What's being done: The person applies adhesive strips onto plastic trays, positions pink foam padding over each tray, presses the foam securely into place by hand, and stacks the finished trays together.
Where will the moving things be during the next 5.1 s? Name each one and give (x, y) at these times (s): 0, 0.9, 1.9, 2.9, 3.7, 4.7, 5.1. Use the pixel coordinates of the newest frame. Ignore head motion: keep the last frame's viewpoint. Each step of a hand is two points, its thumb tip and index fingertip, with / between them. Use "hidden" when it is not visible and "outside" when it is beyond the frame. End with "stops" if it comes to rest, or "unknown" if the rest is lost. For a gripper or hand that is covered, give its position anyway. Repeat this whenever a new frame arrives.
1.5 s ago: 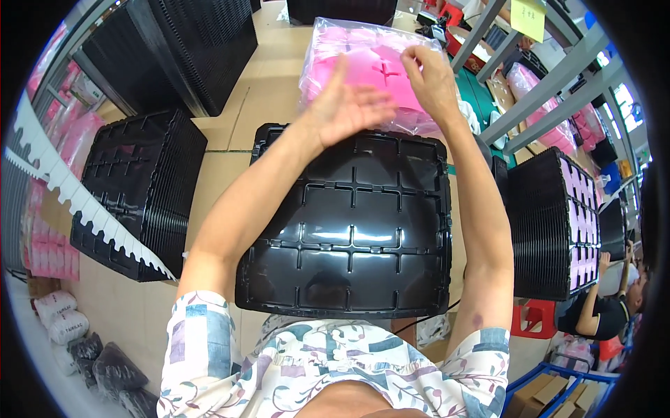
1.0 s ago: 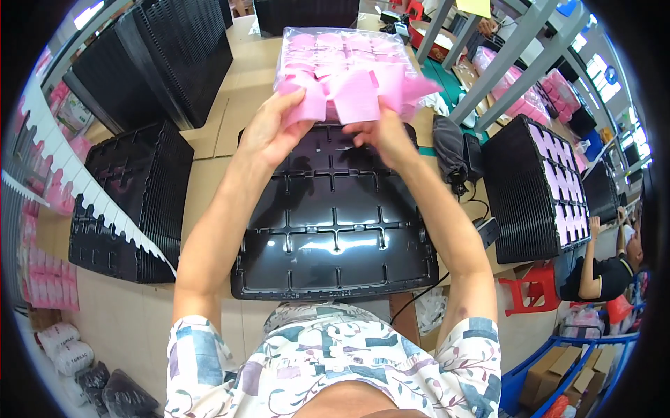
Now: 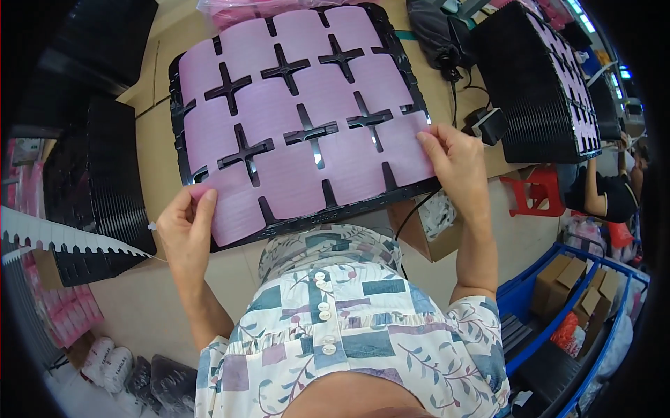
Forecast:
pink foam sheet with cross cutouts: (296, 102) (275, 117) (274, 118) (293, 103) (289, 105) (295, 107) (296, 105)
left hand: (213, 191)/(209, 188) (223, 200)/(191, 173) (221, 201)/(195, 178) (218, 200)/(195, 177) (295, 197)/(279, 151) (271, 95)/(255, 58) (272, 95)/(258, 56)
right hand: (421, 135)/(425, 139) (421, 136)/(433, 147) (421, 139)/(434, 148) (417, 141)/(431, 151) (358, 158)/(353, 114) (316, 93)/(307, 47) (320, 92)/(310, 47)

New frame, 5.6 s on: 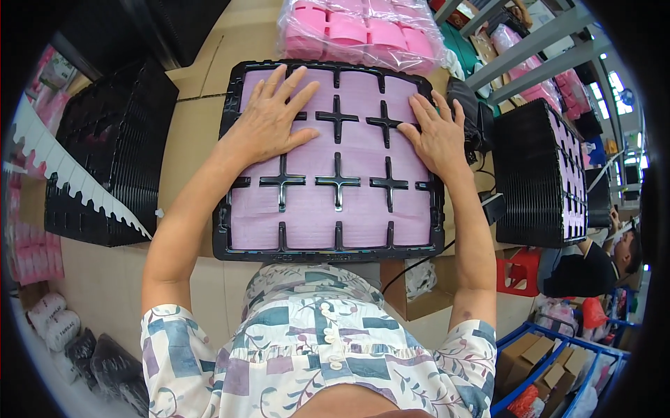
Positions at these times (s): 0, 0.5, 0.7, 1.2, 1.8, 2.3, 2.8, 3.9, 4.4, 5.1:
pink foam sheet with cross cutouts: (337, 149) (336, 150) (338, 156) (335, 157) (334, 153) (323, 153) (339, 151) (569, 184) (582, 183) (568, 177)
black plastic tray: (336, 153) (336, 153) (336, 153) (336, 153) (336, 153) (324, 158) (337, 154) (565, 185) (580, 184) (565, 179)
left hand: (311, 130)/(315, 83) (280, 110)/(280, 94) (367, 129)/(375, 113) (385, 128)/(395, 108) (390, 124)/(399, 94) (262, 113)/(249, 83) (217, 152)/(222, 123) (560, 196)/(559, 150) (566, 193)/(566, 153) (128, 246)/(112, 222)
right hand: (404, 123)/(415, 99) (442, 96)/(439, 90) (418, 96)/(419, 92) (411, 92)/(414, 88) (400, 113)/(402, 91) (422, 123)/(428, 100) (445, 197)/(453, 182) (599, 199)/(598, 197) (557, 206)/(571, 197) (367, 274)/(366, 254)

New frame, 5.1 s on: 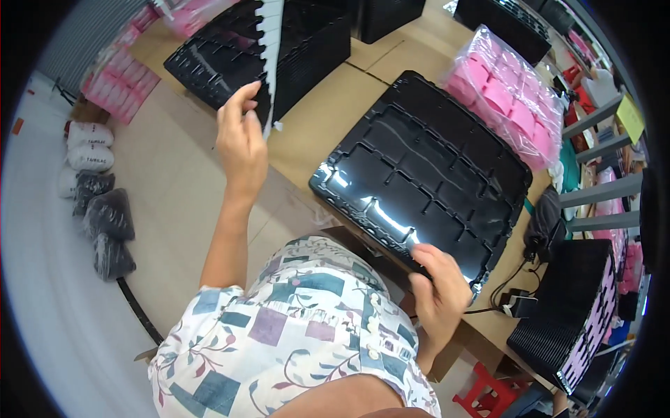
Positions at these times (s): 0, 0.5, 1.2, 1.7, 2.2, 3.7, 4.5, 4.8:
long white notched adhesive strip: (271, 42) (370, 87) (359, 98) (265, 85) (319, 106) (372, 110) (383, 114) (388, 114)
small white adhesive tab: hidden hidden (364, 169) (388, 169) (358, 164) hidden hidden hidden
left hand: (249, 112)/(253, 88) (359, 135)/(354, 136) (366, 161)/(369, 162) (322, 141)/(325, 143) (313, 149)/(325, 155) (353, 149)/(359, 140) (357, 159)/(358, 150) (356, 158)/(356, 152)
right hand: (410, 271)/(421, 254) (371, 171)/(361, 161) (365, 180)/(370, 179) (392, 170)/(391, 175) (361, 161)/(370, 160) (332, 186)/(343, 199) (334, 197)/(356, 172) (333, 204)/(352, 176)

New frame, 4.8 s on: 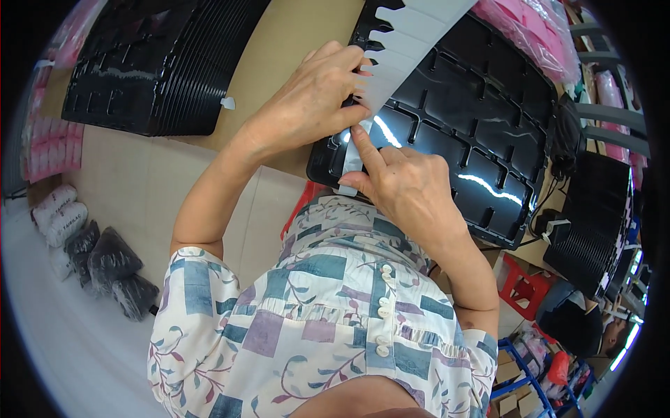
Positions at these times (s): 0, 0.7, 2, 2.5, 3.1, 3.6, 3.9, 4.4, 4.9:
long white notched adhesive strip: (403, 50) (323, 61) (390, 57) (395, 50) (210, 116) (178, 90) (167, 87) (250, 65) (280, 60)
left hand: (360, 112)/(356, 102) (338, 142)/(350, 134) (358, 104)/(357, 84) (366, 103)/(355, 85) (286, 169)/(278, 151) (263, 187)/(276, 139) (242, 159)/(268, 171) (271, 172)/(284, 182) (283, 176)/(296, 177)
right hand: (351, 182)/(363, 138) (360, 177)/(371, 146) (379, 176)/(361, 157) (395, 119)/(390, 110) (359, 229)/(344, 217) (344, 225)/(339, 212) (369, 191)/(354, 173) (373, 123)/(372, 113) (374, 125)/(372, 113)

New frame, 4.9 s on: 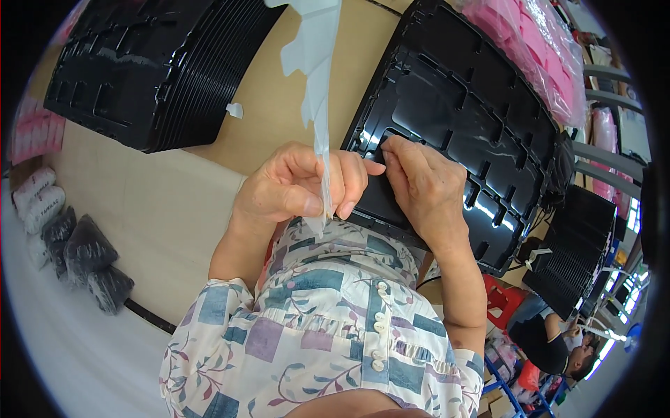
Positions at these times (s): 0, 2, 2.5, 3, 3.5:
long white notched adhesive strip: (316, 78) (345, 83) (332, 87) (203, 29) hidden
left hand: (309, 215)/(322, 216) (313, 218)/(329, 212) (315, 213)/(327, 212) (247, 144)/(235, 140) (213, 147)/(178, 136)
right hand: (391, 155)/(393, 144) (399, 153)/(404, 154) (473, 256)/(470, 257) (460, 283)/(459, 281) (392, 230)/(394, 233)

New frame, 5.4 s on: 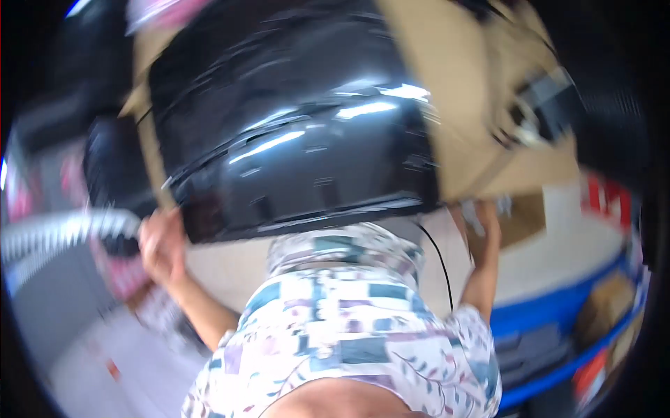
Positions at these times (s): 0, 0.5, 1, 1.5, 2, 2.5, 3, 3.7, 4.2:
long white notched adhesive strip: (68, 227) (109, 221) (139, 209) (158, 188) (158, 202) (162, 192) (163, 186) (161, 192) (160, 197)
small white adhesive tab: hidden hidden hidden (224, 235) (224, 159) (225, 150) (225, 152) (221, 152) (217, 151)
left hand: (157, 237)/(155, 232) (187, 222)/(185, 206) (218, 223)/(214, 218) (211, 210)/(217, 204) (199, 218)/(198, 207) stops
right hand: (479, 205)/(476, 200) (309, 267)/(295, 257) (234, 217)/(233, 210) (243, 236)/(223, 239) (220, 153)/(227, 144) (221, 142)/(227, 135) (228, 142)/(224, 138) (227, 144)/(224, 141) (210, 147)/(212, 147)

